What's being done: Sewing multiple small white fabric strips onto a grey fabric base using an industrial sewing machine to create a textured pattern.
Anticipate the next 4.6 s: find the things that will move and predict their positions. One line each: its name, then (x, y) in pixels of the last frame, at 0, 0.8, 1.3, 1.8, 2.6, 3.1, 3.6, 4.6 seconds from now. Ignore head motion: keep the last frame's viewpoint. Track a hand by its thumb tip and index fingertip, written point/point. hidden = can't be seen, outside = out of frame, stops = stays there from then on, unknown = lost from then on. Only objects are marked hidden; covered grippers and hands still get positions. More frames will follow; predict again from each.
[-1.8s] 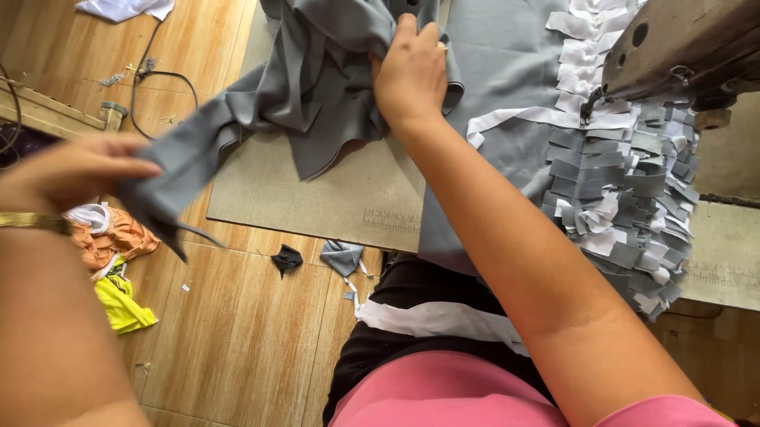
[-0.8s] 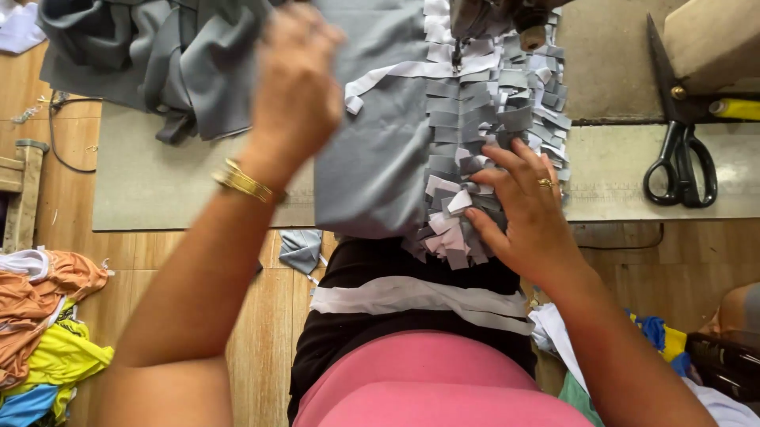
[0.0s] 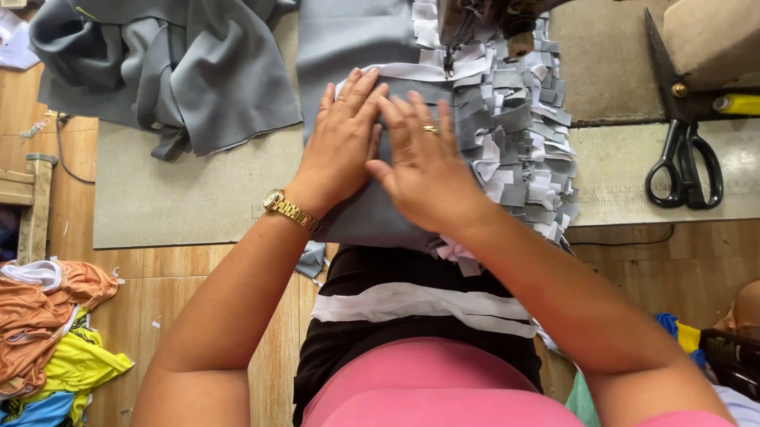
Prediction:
white fabric strip: (398, 71) (368, 71) (369, 72) (367, 67) (365, 60) (364, 58) (399, 61) (395, 59)
black tailor scissors: (680, 125) (680, 125) (680, 125) (680, 125) (680, 125) (680, 125) (688, 116) (476, 170)
left hand: (380, 123)/(385, 85) (399, 101)/(428, 75) (409, 99)/(439, 72) (404, 101)/(440, 73) (403, 96)/(439, 72) (403, 92)/(432, 61) (379, 66)/(386, 58) (365, 57)/(386, 61)
right hand: (369, 166)/(379, 103) (427, 153)/(457, 89) (426, 158)/(464, 83) (431, 157)/(466, 78) (433, 149)/(466, 73) (509, 136)/(527, 79) (673, 179)/(696, 160) (528, 178)/(484, 214)

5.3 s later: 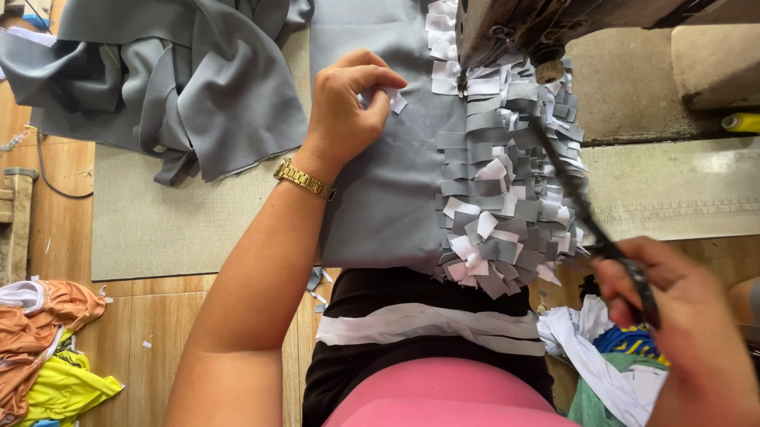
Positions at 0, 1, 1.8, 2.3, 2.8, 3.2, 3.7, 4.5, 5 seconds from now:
grey fabric base with sewn strips: (444, 142) (450, 140) (443, 127) (443, 127) (443, 127) (443, 127) (446, 126) stops
white fabric strip: (395, 100) (400, 101) (430, 126) (451, 106) (462, 105) (465, 99) stops
black tailor scissors: (588, 219) (656, 154) stops
left hand: (382, 89)/(406, 88) (388, 93)/(409, 91) (422, 122)/(445, 114) (437, 100)/(443, 92) (424, 105)/(450, 107) (426, 101)/(448, 111) (446, 110)/(453, 106) (442, 128)/(459, 107) (438, 133)/(459, 105)
right hand: (599, 266)/(597, 260) (374, 214)/(399, 145) (460, 147)/(456, 107) (473, 102)/(474, 107) (485, 104)/(486, 104) (490, 99)/(493, 101) (499, 102)/(512, 79) (487, 125)/(476, 100) (487, 130)/(479, 102)

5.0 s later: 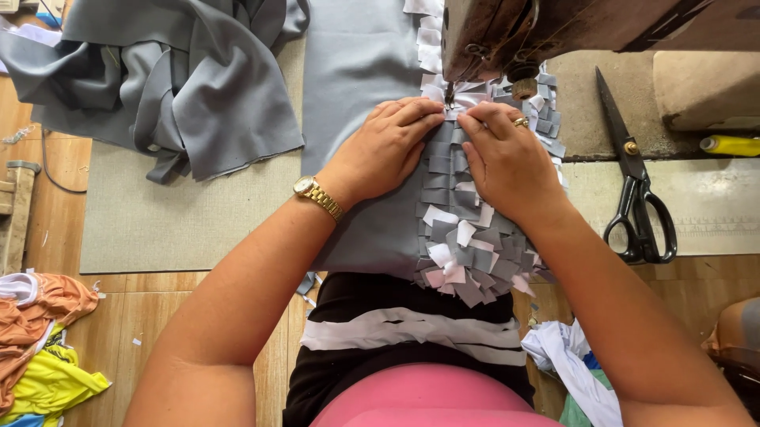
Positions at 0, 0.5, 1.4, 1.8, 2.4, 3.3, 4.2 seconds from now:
white fabric strip: (450, 114) (450, 113) (448, 104) (427, 100) (422, 98) (404, 96) (396, 99)
black tailor scissors: (633, 173) (633, 173) (633, 173) (633, 173) (633, 173) (604, 219) (458, 193)
left hand: (422, 144)/(442, 119) (420, 146)/(441, 119) (427, 132)/(443, 106) (399, 110)/(416, 97) (406, 110)/(406, 95) (379, 93)/(386, 79) (371, 93)/(387, 76)
right hand: (468, 144)/(462, 117) (468, 141)/(461, 117) (469, 126)/(463, 104) (380, 214)/(382, 170) (452, 210)/(463, 162) (629, 285)/(613, 263) (486, 207)/(475, 233)

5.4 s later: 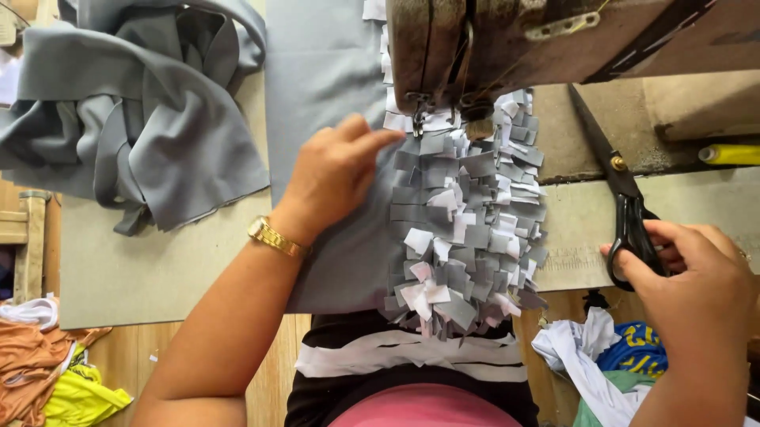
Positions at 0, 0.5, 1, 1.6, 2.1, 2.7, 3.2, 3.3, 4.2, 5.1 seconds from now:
grey fabric base with sewn strips: (401, 164) (401, 164) (401, 164) (403, 182) (406, 170) (406, 173) (408, 167) stops
white fabric strip: hidden hidden (333, 226) (324, 217) (329, 218) (328, 221) (328, 223) (327, 225) (315, 226) (332, 262)
left hand: (364, 152)/(398, 135) (376, 158)/(394, 147) (320, 222)/(335, 219) (309, 224)/(319, 216) (313, 220)/(319, 213) (320, 226)/(320, 216) (316, 231)/(321, 215) (315, 232)/(321, 216) (300, 225)/(312, 222) (321, 238)/(333, 234)

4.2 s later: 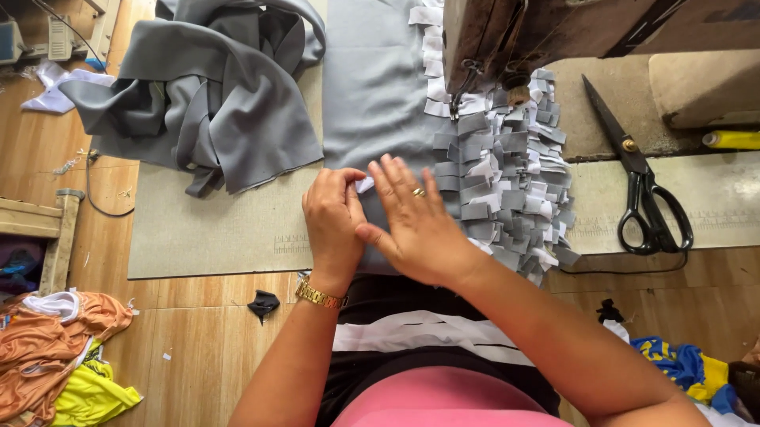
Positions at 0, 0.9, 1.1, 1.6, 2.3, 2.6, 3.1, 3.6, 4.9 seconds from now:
white fabric strip: (365, 184) (395, 190) (405, 192) (410, 147) (455, 120) stops
left hand: (352, 182)/(362, 181) (379, 181)/(389, 177) (397, 180)/(414, 178) (393, 136)/(407, 126) (437, 114)/(442, 106) (436, 115)/(440, 106) (437, 116)/(440, 106) (434, 113)/(436, 98) (436, 120)/(441, 130)
right hand: (356, 231)/(373, 165) (474, 197)/(477, 147) (441, 191)/(417, 158) (422, 154)/(426, 160) (473, 119)/(478, 123) (473, 119)/(480, 123) (476, 116)/(483, 119) (480, 113)/(486, 115) (475, 117)/(485, 122)

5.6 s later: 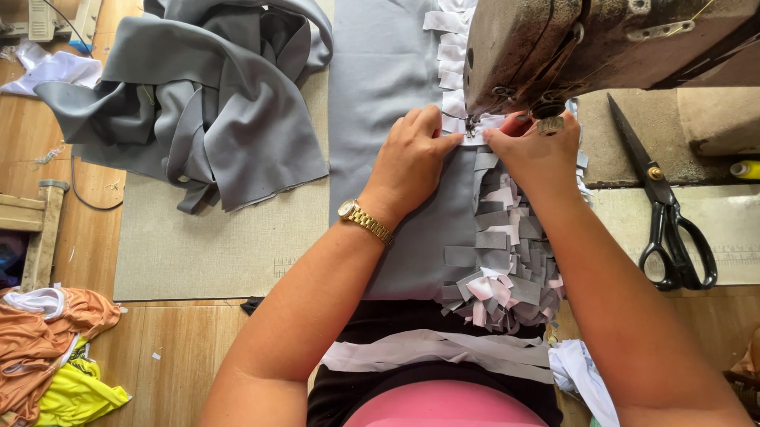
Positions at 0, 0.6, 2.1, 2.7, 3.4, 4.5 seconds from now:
grey fabric base with sewn strips: (451, 157) (456, 155) (454, 164) (455, 164) (450, 196) (469, 246)
left hand: (447, 135)/(459, 146) (444, 166)/(466, 152) (449, 189)/(464, 155) (446, 183)/(462, 150) (429, 240)/(421, 185) (528, 362)/(542, 346)
right hand: (503, 128)/(501, 142) (469, 205)/(466, 178) (478, 198)/(482, 165) (478, 192)/(481, 158) (446, 248)/(467, 191) (504, 363)/(509, 361)

